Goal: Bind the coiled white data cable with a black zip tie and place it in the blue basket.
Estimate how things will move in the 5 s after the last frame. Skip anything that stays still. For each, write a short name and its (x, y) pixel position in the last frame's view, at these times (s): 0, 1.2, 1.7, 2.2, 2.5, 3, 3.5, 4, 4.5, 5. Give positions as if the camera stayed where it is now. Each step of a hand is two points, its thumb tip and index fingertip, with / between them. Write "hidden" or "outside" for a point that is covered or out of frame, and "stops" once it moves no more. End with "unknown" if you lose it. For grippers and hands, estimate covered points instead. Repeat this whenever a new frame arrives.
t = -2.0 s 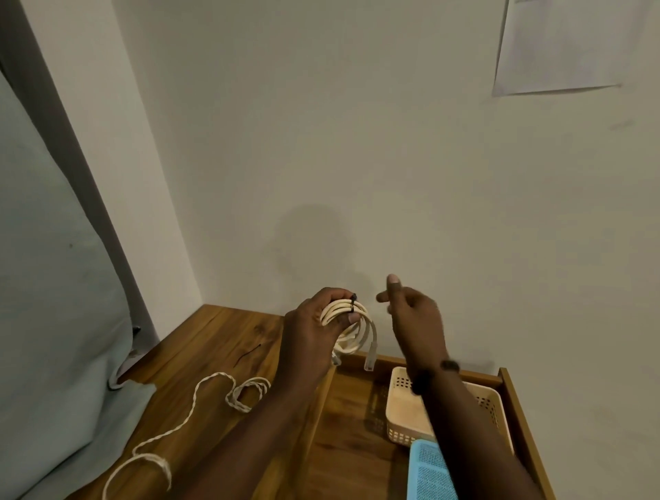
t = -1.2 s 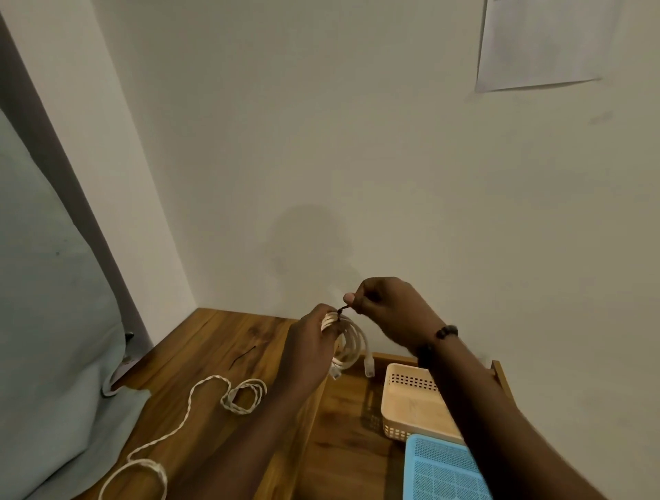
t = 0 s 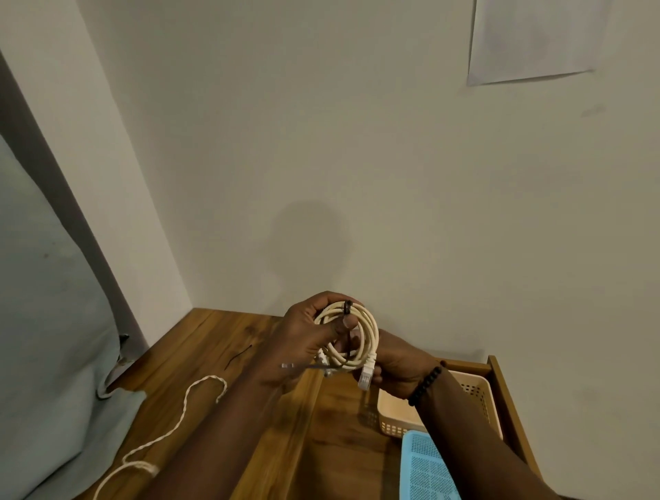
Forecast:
coiled white data cable: (348, 336) (346, 339) (339, 341) (330, 337) (330, 341) (336, 347) (334, 343) (328, 347) (336, 347) (349, 349)
black zip tie: (346, 308) (349, 310) (338, 309) (331, 308) (333, 312) (336, 317) (333, 314) (331, 319) (336, 320) (347, 321)
left hand: (356, 315)/(357, 302) (345, 313)/(341, 308) (341, 314)/(340, 310) (337, 314)/(330, 300) (340, 319)/(331, 303) (344, 326)/(337, 308) (341, 321)/(333, 304) (339, 324)/(329, 305) (346, 326)/(337, 309) (354, 325)/(350, 313)
right hand: (339, 349)/(332, 352) (381, 285)/(378, 276) (370, 290)/(364, 282) (353, 311)/(346, 304) (353, 312)/(348, 307) (352, 315)/(345, 299) (360, 318)/(357, 315) (346, 322)/(342, 314) (364, 313)/(367, 303) (364, 321)/(364, 310)

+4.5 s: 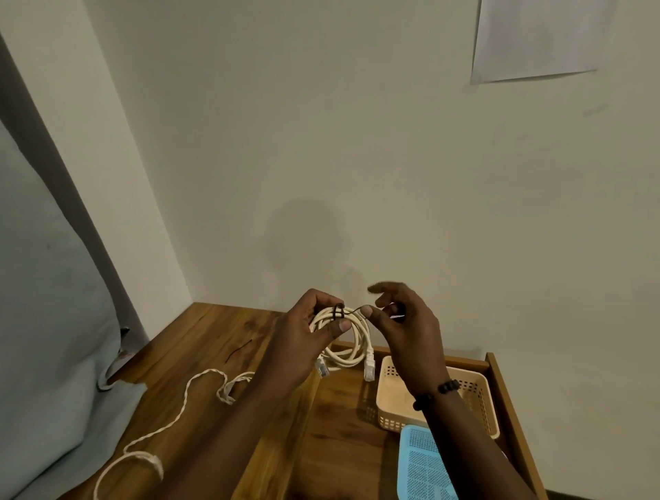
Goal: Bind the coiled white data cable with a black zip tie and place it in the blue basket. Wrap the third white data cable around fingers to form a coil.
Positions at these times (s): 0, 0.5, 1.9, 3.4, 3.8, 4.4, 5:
coiled white data cable: (341, 337) (353, 339) (480, 469) (435, 491) (435, 491) hidden hidden
twisted white data cable: (189, 394) (189, 394) (189, 394) (189, 394) (213, 406) (245, 340) (292, 271)
black zip tie: (340, 311) (352, 313) (482, 452) (432, 475) (432, 475) hidden hidden
left hand: (349, 320)/(340, 303) (356, 319)/(352, 307) (458, 476)/(459, 459) (158, 467)/(155, 445) (120, 448)/(126, 445) (178, 312)/(207, 309) (234, 218)/(267, 206)
right hand: (366, 307)/(369, 297) (366, 314)/(366, 304) outside/(507, 489) (222, 459)/(225, 456) (175, 457)/(183, 448) (227, 288)/(218, 285) (282, 232)/(249, 248)

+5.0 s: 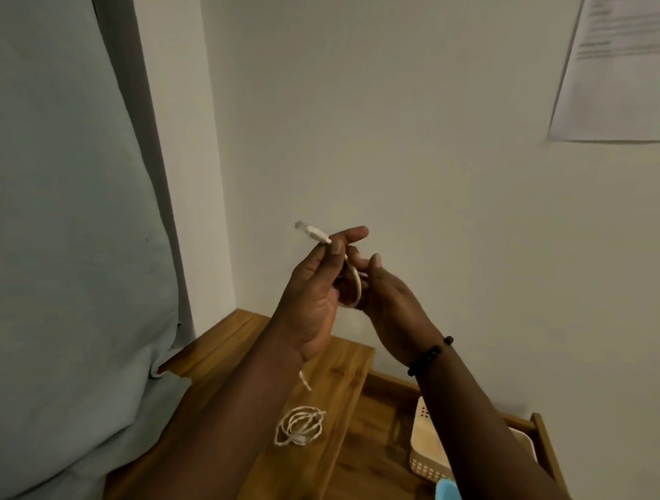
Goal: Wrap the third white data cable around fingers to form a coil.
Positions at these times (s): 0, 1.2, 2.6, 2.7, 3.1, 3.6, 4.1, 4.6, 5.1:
twisted white data cable: (345, 294) (312, 335) (340, 277) (314, 276) (399, 336) (341, 344) (401, 314) (296, 255) (359, 269)
left hand: (340, 242)/(367, 235) (313, 241)/(329, 239) (342, 233)/(357, 262) (345, 253)/(353, 284) (427, 346)/(415, 375) (397, 345)/(365, 377) (414, 278)/(421, 321) (326, 249)/(328, 262) (404, 236)/(423, 273)
right hand: (370, 259)/(336, 268) (332, 350)/(338, 367) (345, 334)/(339, 377) (344, 349)/(350, 379) (382, 313)/(401, 315) (379, 347)/(381, 345) (368, 325)/(360, 334) (390, 380)/(406, 411) (353, 348)/(355, 368)

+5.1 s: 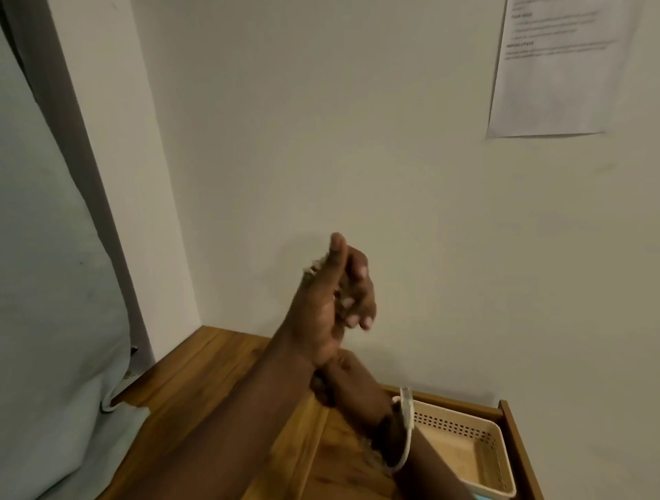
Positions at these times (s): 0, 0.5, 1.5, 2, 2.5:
twisted white data cable: (322, 274) (311, 324) (362, 351) (328, 307) (317, 325)
left hand: (339, 242)/(361, 280) (309, 286)/(319, 305) (368, 313)/(364, 365) (330, 279)/(325, 321) (287, 296)/(330, 327)
right hand: (305, 362)/(307, 384) (393, 324)/(375, 314) (349, 309)/(364, 303) (365, 322)/(317, 332) (338, 327)/(306, 339)

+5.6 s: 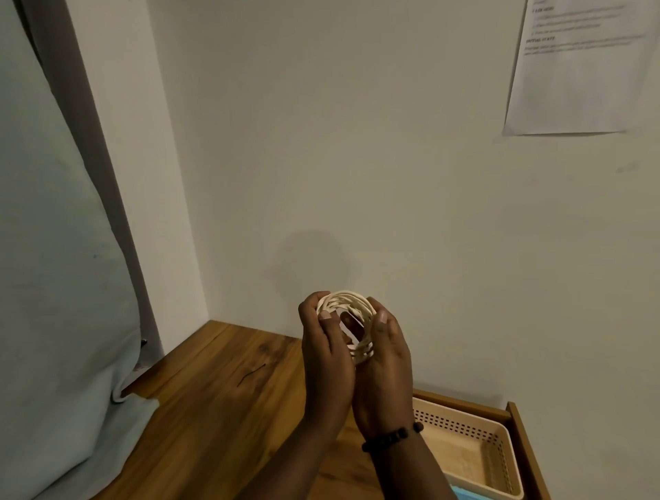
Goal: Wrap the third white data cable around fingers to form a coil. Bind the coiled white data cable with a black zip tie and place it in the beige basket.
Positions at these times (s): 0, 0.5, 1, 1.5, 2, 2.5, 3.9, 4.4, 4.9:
twisted white data cable: hidden hidden (321, 331) (267, 402) (242, 381) (234, 374) (308, 349) (345, 330) (346, 339)
black zip tie: (252, 373) (252, 373) (252, 373) (252, 373) (252, 373) hidden (298, 327) (338, 312) (345, 321)

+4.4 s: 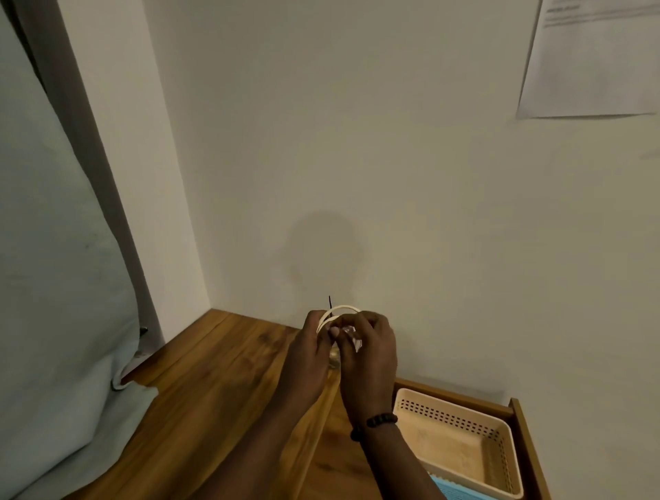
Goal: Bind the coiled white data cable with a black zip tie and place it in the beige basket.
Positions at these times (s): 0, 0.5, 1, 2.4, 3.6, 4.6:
twisted white data cable: (339, 326) (339, 336) (348, 338) (351, 325) (344, 332) (347, 330)
black zip tie: (331, 307) (338, 318) (345, 316) (352, 298) stops
left hand: (329, 326)/(333, 311) (327, 314)/(334, 313) (338, 311)/(338, 311) (348, 302)/(347, 300) stops
right hand: (337, 329)/(337, 319) (346, 316)/(344, 312) (352, 317)/(350, 308) (357, 306)/(364, 293) (351, 305)/(348, 296) (355, 303)/(352, 299)

